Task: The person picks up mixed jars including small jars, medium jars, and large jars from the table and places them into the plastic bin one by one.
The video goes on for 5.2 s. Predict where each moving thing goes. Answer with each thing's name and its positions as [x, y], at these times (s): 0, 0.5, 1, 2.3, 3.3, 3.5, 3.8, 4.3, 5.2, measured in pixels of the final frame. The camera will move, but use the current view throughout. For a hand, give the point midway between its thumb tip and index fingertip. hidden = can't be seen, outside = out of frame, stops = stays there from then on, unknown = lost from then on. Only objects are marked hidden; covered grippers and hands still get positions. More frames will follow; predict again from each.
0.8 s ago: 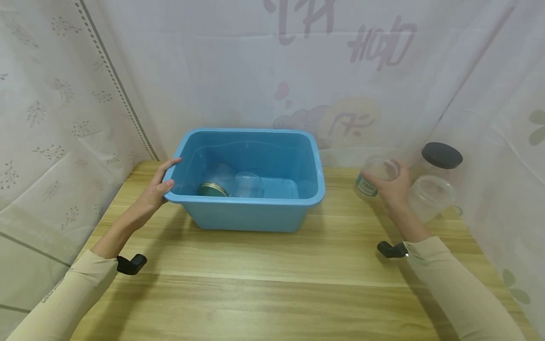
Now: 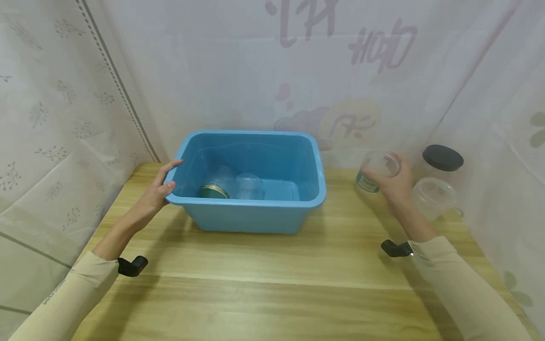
small clear jar with teal label: [376, 171] [376, 166] [372, 161] [364, 147] [358, 129] [357, 125] [353, 124] [346, 126] [328, 135]
right hand: [390, 160] [389, 155] [385, 150] [374, 137] [365, 124] [362, 122] [358, 123] [350, 127] [332, 136]

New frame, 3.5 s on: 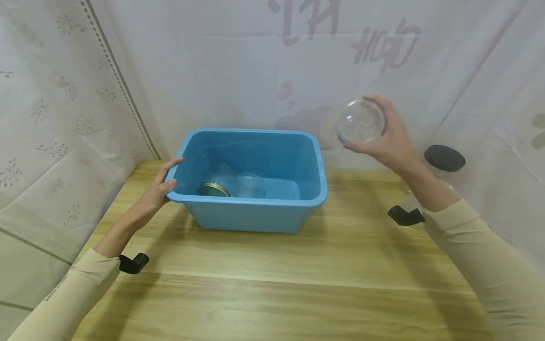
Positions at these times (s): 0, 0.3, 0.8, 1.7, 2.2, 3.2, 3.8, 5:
small clear jar with teal label: [359, 124] [356, 123] [349, 125] [331, 134] [314, 141] [283, 188] stops
right hand: [365, 121] [361, 122] [353, 126] [335, 135] [321, 144] [318, 145] [340, 138] [378, 142]

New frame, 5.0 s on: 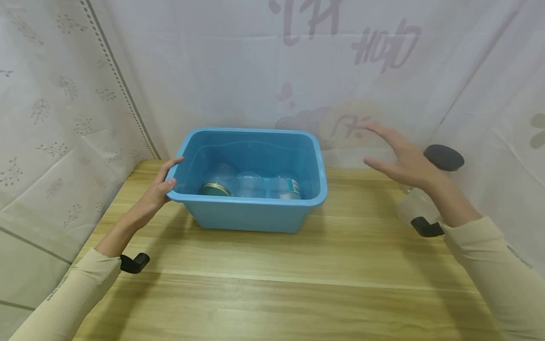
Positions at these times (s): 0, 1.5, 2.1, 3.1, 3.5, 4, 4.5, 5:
right hand: [377, 143] [414, 149] [429, 156] [447, 171] [447, 175] [445, 182] [443, 185] [445, 187]

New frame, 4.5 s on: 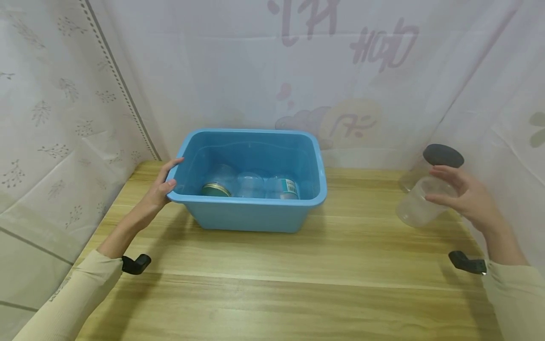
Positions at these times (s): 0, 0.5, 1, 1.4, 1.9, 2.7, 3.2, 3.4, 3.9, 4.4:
frosted translucent plastic jar: [426, 202] [426, 202] [427, 201] [426, 202] [425, 200] [421, 194] [418, 191] [417, 191] [416, 192] [413, 189]
right hand: [443, 184] [445, 186] [444, 188] [441, 192] [440, 191] [436, 184] [433, 182] [432, 181] [430, 182] [427, 179]

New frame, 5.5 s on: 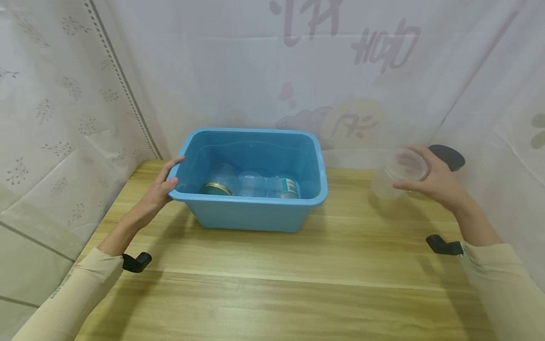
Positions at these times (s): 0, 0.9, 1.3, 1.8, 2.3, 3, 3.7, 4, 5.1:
frosted translucent plastic jar: [399, 174] [390, 165] [386, 160] [378, 151] [370, 141] [355, 133] [341, 134] [333, 136] [307, 142]
right hand: [411, 167] [400, 157] [395, 153] [386, 145] [375, 142] [360, 134] [346, 136] [340, 141] [313, 159]

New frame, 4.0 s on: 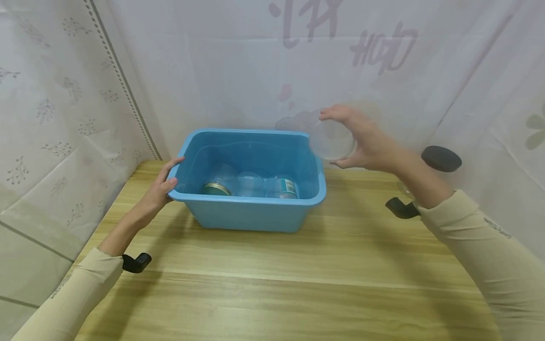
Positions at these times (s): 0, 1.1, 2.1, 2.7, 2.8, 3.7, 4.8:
frosted translucent plastic jar: [330, 136] [305, 143] [267, 173] stops
right hand: [338, 142] [311, 159] [297, 162] [316, 148] [321, 147] [366, 134] [400, 130]

